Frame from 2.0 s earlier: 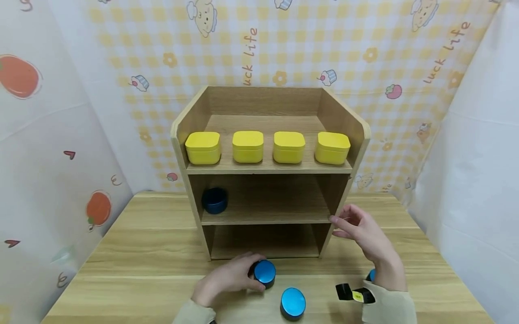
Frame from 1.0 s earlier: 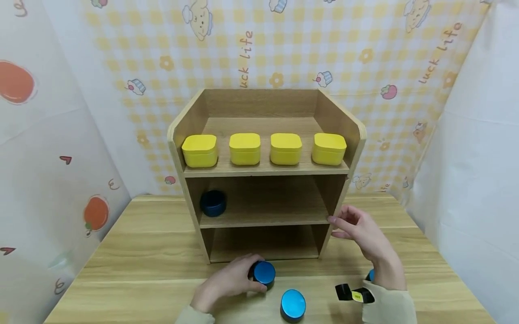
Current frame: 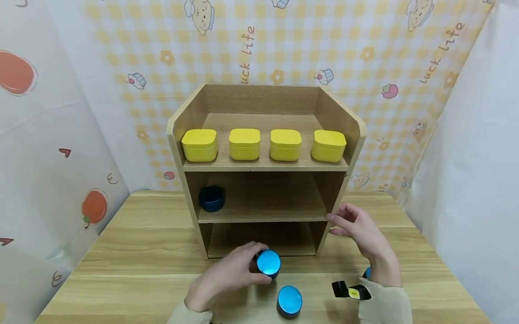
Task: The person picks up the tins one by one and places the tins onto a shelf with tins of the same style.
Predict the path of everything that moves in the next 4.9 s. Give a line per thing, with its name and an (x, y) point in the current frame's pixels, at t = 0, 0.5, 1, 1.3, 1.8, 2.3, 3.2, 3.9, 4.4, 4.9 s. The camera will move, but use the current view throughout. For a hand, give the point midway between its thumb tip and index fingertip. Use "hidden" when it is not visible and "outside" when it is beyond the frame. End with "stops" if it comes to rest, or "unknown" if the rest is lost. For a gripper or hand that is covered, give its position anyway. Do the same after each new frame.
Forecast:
round blue tin: (268, 265) (272, 254) (263, 232) (257, 216) (251, 204) (248, 202) stops
left hand: (269, 267) (271, 258) (263, 234) (256, 218) (250, 204) (246, 205) (246, 206) (283, 254) (292, 278) (290, 303)

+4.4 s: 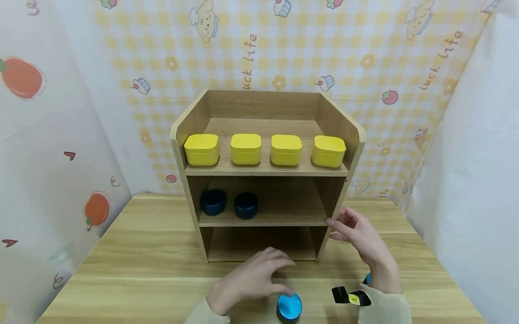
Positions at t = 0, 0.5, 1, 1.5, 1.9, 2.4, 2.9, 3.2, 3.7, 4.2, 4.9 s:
round blue tin: (289, 307) (289, 307) (289, 307) (288, 302) (283, 293) (281, 286) (279, 277) (280, 267) (285, 236) (284, 207) (281, 207)
left hand: (292, 282) (290, 308) (289, 312) (289, 308) (285, 301) (282, 294) (280, 283) (281, 273) (286, 240) (285, 209) (280, 206)

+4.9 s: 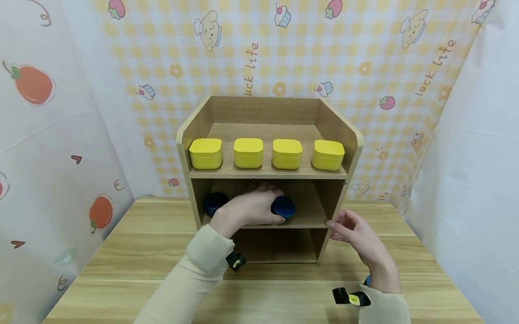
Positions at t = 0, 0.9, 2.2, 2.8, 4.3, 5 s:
left hand: (282, 208) (280, 204) (284, 199) (267, 217) (197, 228) (198, 231)

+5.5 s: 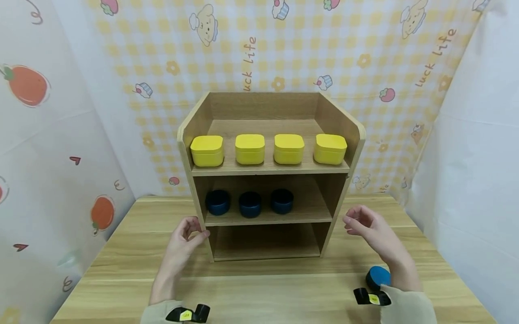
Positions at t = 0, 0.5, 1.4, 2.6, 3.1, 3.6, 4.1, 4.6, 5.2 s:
round blue tin: (378, 278) (378, 278) (378, 278) (380, 281) (378, 278) (369, 265) (354, 251) (337, 235) (317, 218)
right hand: (343, 219) (363, 234) (374, 263) (378, 283) (375, 280) (363, 266) (348, 251) (331, 234) (313, 219)

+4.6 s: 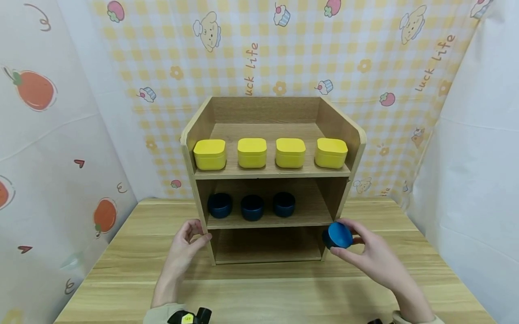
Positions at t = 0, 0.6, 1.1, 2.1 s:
round blue tin: (337, 237) (320, 221) (314, 212) (312, 207)
right hand: (332, 237) (314, 222) (310, 211) (311, 204)

